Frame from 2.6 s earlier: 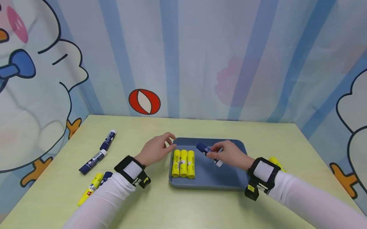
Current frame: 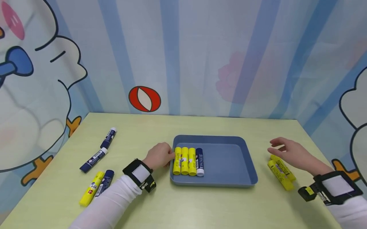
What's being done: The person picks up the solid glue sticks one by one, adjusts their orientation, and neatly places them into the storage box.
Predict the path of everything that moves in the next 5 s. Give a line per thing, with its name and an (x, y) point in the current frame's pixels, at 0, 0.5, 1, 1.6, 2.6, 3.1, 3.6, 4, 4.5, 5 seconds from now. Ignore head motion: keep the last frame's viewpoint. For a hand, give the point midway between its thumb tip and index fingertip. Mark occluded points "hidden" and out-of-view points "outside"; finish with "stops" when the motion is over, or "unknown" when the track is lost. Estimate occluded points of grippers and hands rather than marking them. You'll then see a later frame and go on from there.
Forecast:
yellow glue stick: (283, 168) (283, 168) (283, 168) (285, 167) (286, 166) (289, 155) (255, 142) (222, 156) (211, 161) (207, 163)
right hand: (260, 144) (272, 152) (273, 155) (274, 159) (276, 159) (276, 148) (246, 137) (216, 148) (206, 156) (203, 157)

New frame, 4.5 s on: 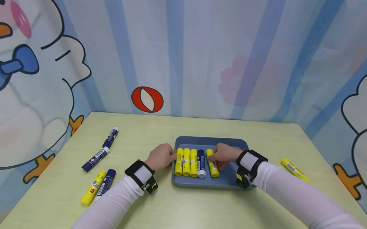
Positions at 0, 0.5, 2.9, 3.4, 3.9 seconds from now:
yellow glue stick: (296, 172) (296, 172) hidden (296, 146) (267, 137)

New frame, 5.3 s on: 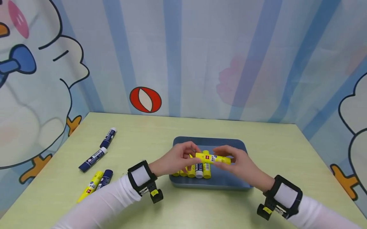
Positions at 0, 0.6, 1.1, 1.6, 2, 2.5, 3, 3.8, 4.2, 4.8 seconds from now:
yellow glue stick: (213, 159) (213, 167) (234, 146) (243, 156) (242, 161) (241, 165) stops
left hand: (199, 155) (201, 160) (177, 141) (172, 155) (172, 156) (172, 157) (172, 157) (173, 157) (157, 152) (116, 173)
right hand: (211, 153) (209, 165) (228, 145) (237, 154) (236, 159) (235, 159) (239, 157) (242, 162) stops

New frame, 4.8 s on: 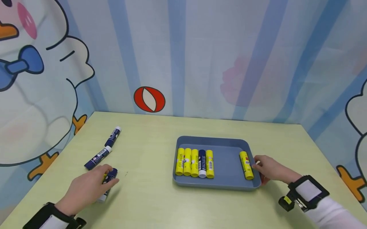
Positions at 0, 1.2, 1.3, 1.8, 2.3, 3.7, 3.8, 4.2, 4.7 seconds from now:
navy glue stick with white base: (108, 184) (131, 176) (138, 172) (195, 160) (229, 159) (240, 165) stops
left hand: (120, 171) (138, 167) (144, 162) (194, 151) (225, 149) (233, 149) unknown

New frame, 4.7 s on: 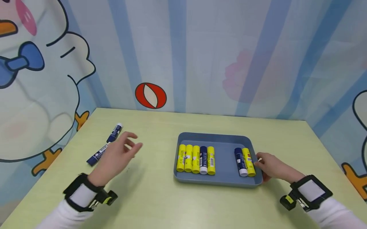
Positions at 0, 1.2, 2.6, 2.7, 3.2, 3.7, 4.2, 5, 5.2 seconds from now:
yellow glue stick: hidden (99, 180) (193, 154) (195, 154) (198, 160) (210, 156) (237, 149) (237, 158) (234, 160)
left hand: (145, 140) (108, 174) (193, 152) (195, 154) (198, 157) (189, 152) (179, 148) (177, 151) (177, 151)
right hand: (248, 160) (248, 160) (211, 150) (207, 152) (203, 156) (216, 154) (237, 149) (235, 158) (232, 161)

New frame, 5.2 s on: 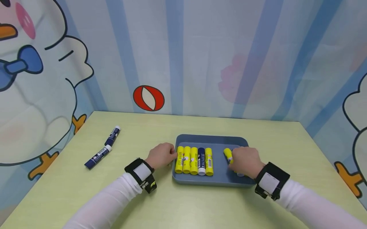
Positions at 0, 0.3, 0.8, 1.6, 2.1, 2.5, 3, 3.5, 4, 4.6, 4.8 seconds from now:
navy glue stick with white base: (98, 157) (98, 157) (98, 157) (98, 157) (98, 157) (98, 157) (98, 157) (100, 155) (110, 147) (154, 141) (171, 146)
left hand: (175, 153) (175, 153) (175, 153) (175, 153) (173, 156) (137, 150) (106, 152) (105, 156) (116, 149) (156, 143) (171, 146)
right hand: (229, 162) (227, 164) (233, 157) (245, 155) (245, 156) (245, 157) (245, 157) (244, 156) (245, 152) (220, 134) (210, 135)

